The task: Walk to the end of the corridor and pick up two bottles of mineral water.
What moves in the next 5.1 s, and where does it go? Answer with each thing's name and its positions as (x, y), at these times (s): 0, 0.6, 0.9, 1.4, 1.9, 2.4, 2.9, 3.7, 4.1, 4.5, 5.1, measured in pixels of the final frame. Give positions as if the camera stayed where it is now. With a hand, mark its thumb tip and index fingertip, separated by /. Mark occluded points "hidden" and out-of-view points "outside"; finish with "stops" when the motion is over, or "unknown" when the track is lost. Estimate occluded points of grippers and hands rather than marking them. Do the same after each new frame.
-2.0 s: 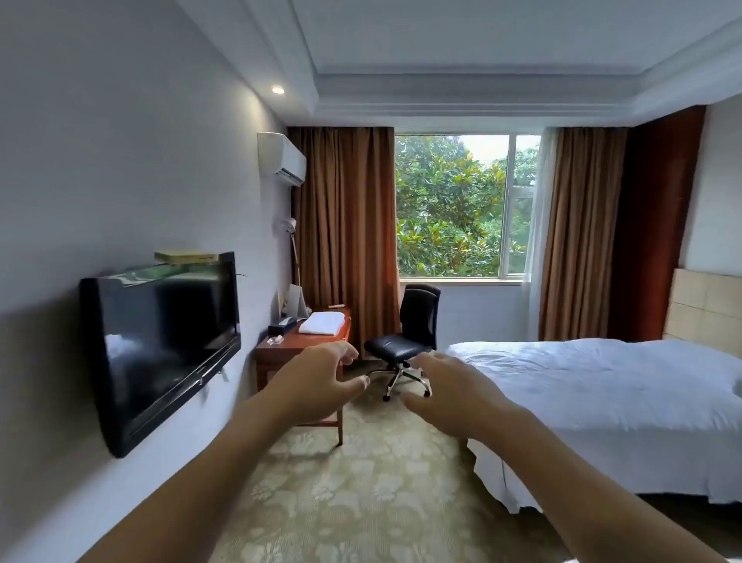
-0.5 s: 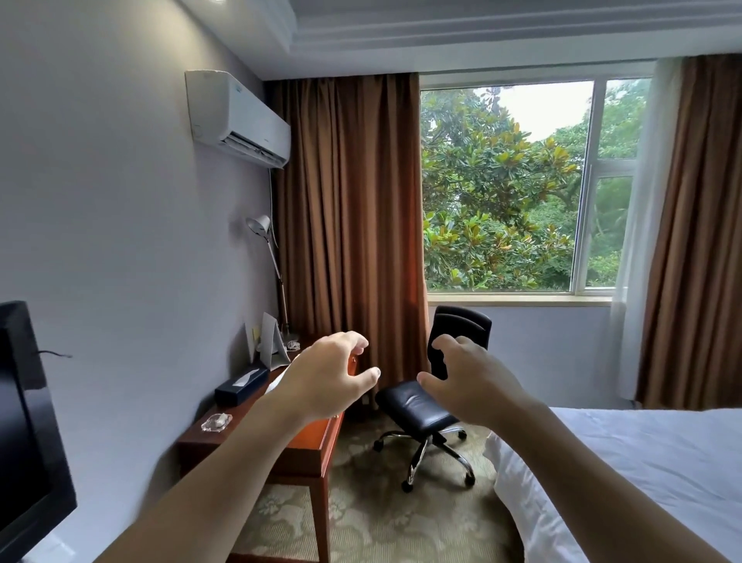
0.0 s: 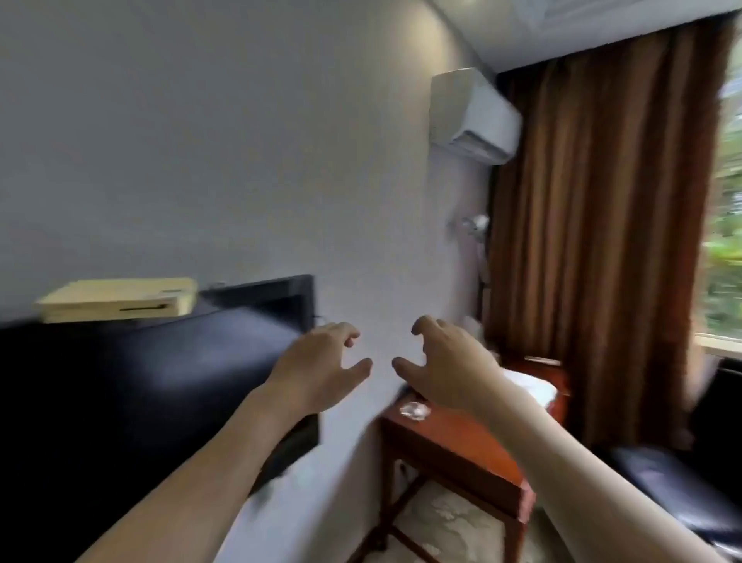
right hand: (393, 352)/(413, 325) outside unknown

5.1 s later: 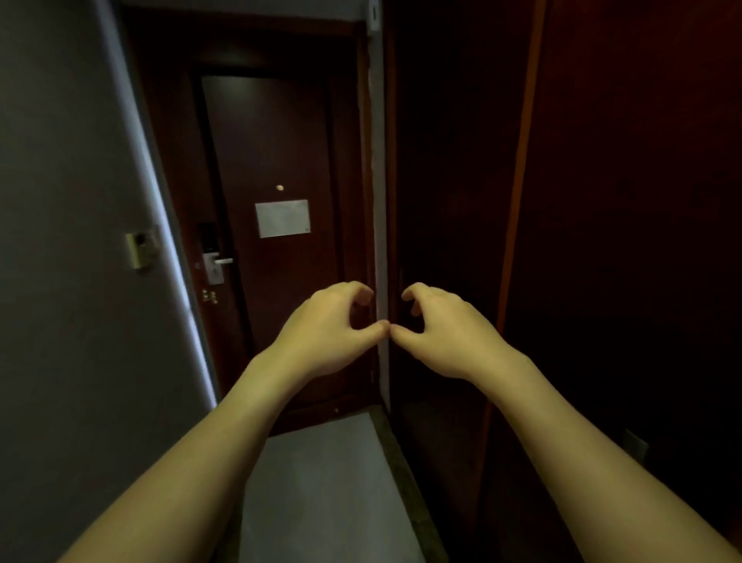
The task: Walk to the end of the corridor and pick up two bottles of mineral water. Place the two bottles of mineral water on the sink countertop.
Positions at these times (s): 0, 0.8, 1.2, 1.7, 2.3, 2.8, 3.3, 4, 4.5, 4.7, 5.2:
clear water bottle with white cap: hidden hidden hidden outside outside (461, 459) (454, 222) (535, 214) hidden hidden hidden
clear water bottle with white cap: hidden hidden hidden outside outside (483, 473) (482, 222) (573, 222) hidden hidden hidden
left hand: (398, 319)/(383, 290) (474, 318)/(484, 311) (480, 395)/(484, 389) outside outside (471, 470)/(471, 445) (478, 218)/(477, 204) (568, 200)/(601, 189) unknown
right hand: (389, 321)/(406, 285) (476, 320)/(499, 314) (481, 400)/(496, 396) outside outside (476, 473)/(491, 463) (477, 218)/(501, 208) (588, 211)/(641, 199) unknown

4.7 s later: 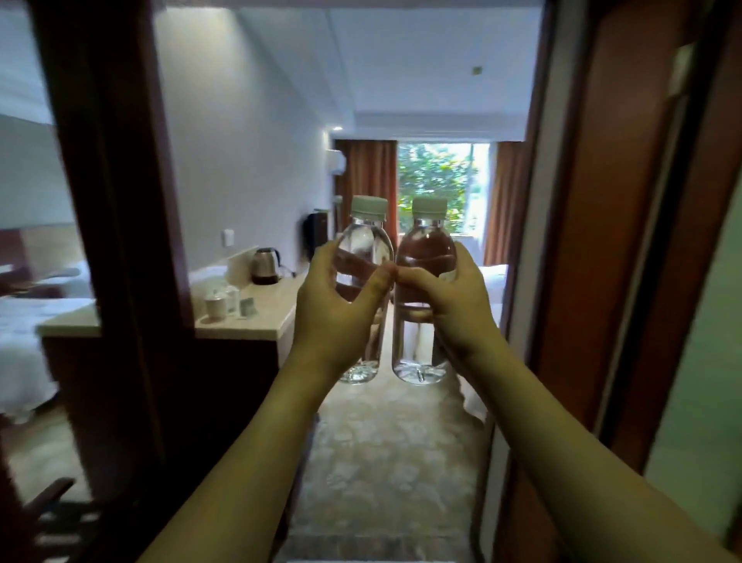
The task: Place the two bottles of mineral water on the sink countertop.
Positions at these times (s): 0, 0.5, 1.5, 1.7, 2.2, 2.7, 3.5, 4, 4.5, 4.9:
clear water bottle with white cap: (362, 290) (343, 295) (372, 253) (369, 244) (345, 232) (313, 234) (264, 261) (259, 279) (251, 284) (235, 282)
clear water bottle with white cap: (424, 290) (425, 302) (413, 254) (399, 244) (371, 231) (329, 230) (275, 252) (271, 268) (263, 273) (248, 271)
left hand: (387, 260)/(366, 235) (372, 280)/(348, 251) (384, 245)/(376, 237) (378, 237)/(370, 231) (354, 228)/(346, 223) (320, 229)/(309, 226) (269, 259)/(262, 253) (265, 276)/(252, 272) (264, 286)/(253, 283) (249, 287)/(240, 282)
right hand: (389, 275)/(407, 251) (398, 287)/(416, 267) (402, 243)/(408, 237) (390, 235)/(395, 231) (366, 226)/(368, 223) (322, 230)/(320, 227) (266, 258)/(265, 252) (264, 278)/(262, 269) (265, 288)/(258, 283) (251, 287)/(244, 281)

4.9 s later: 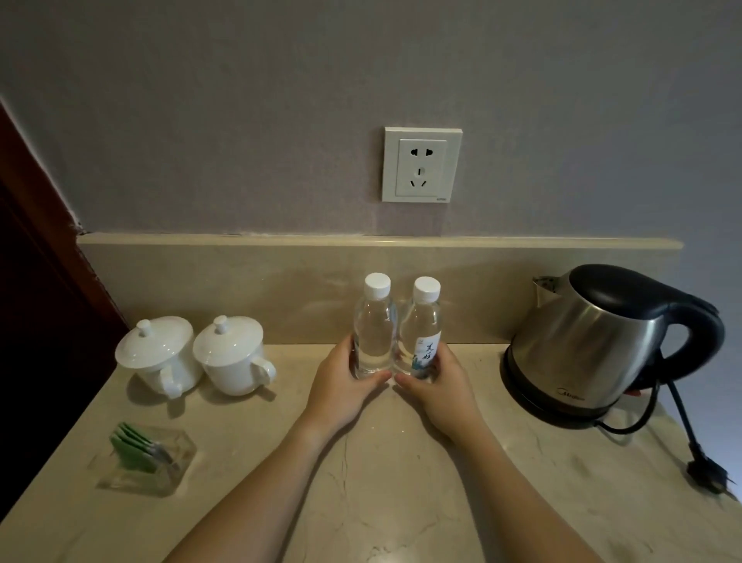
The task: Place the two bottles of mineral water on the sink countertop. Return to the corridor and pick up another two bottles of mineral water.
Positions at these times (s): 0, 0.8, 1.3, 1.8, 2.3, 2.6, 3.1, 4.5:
left hand: (391, 375)/(377, 339) (397, 377)/(369, 352) (403, 361)/(365, 344) (388, 346)/(339, 313) (132, 238)/(87, 222) unknown
right hand: (392, 381)/(408, 342) (397, 375)/(413, 341) (392, 363)/(413, 334) (403, 343)/(447, 310) (151, 206)/(179, 162) unknown

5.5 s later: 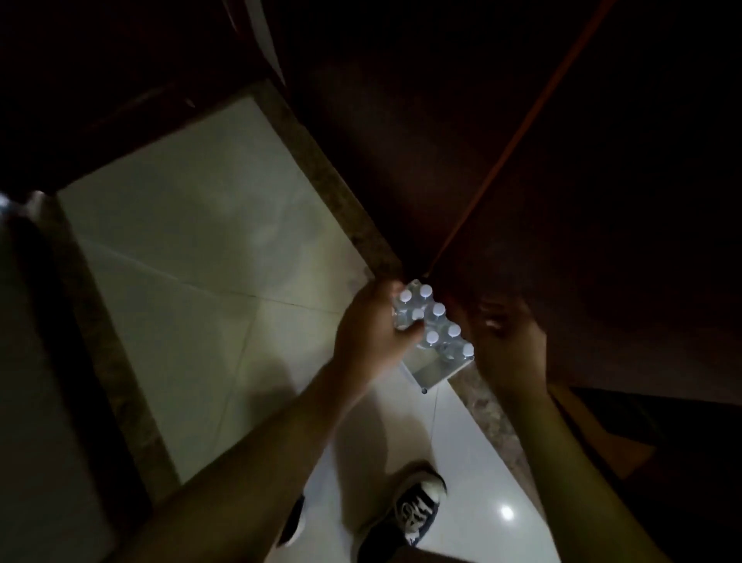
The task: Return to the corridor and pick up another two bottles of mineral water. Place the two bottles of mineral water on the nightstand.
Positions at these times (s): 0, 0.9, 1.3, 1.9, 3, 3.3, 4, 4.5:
left hand: (422, 328)/(404, 295) (424, 345)/(416, 318) unknown
right hand: (471, 313)/(478, 303) (422, 341)/(438, 327) unknown

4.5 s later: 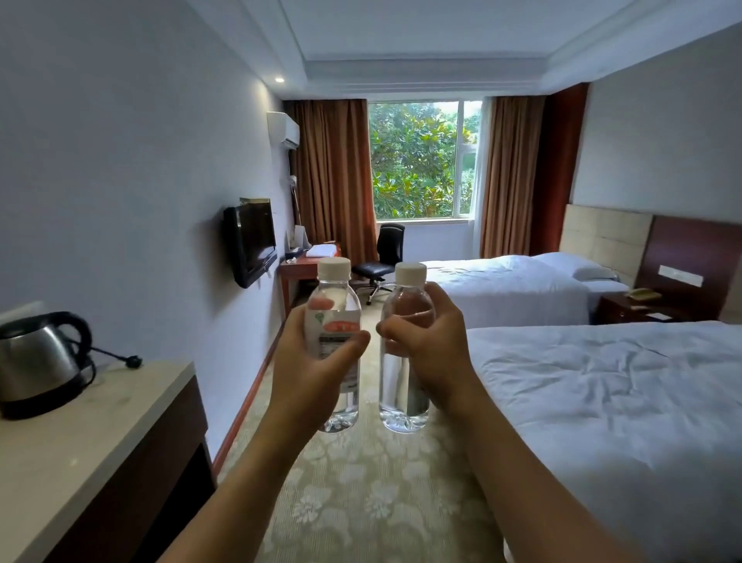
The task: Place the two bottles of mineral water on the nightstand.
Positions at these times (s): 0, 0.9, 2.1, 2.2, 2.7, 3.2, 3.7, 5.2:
clear water bottle with red-marked label: (334, 346) (358, 242) (385, 208) (387, 208) (412, 202) (450, 203) (486, 207) (623, 218)
clear water bottle with white cap: (407, 348) (380, 244) (398, 208) (401, 208) (424, 204) (457, 205) (491, 210) (631, 221)
left hand: (368, 330)/(336, 302) (367, 240)/(360, 229) (389, 209)/(387, 203) (392, 207)/(389, 202) (416, 200)/(414, 197) (454, 203)/(453, 198) (488, 208)/(490, 203) (627, 219)/(629, 214)
right hand: (381, 321)/(390, 298) (371, 234)/(377, 225) (395, 205)/(397, 200) (397, 204)/(399, 200) (420, 200)/(425, 199) (458, 202)/(459, 199) (493, 206)/(496, 203) (631, 220)/(636, 216)

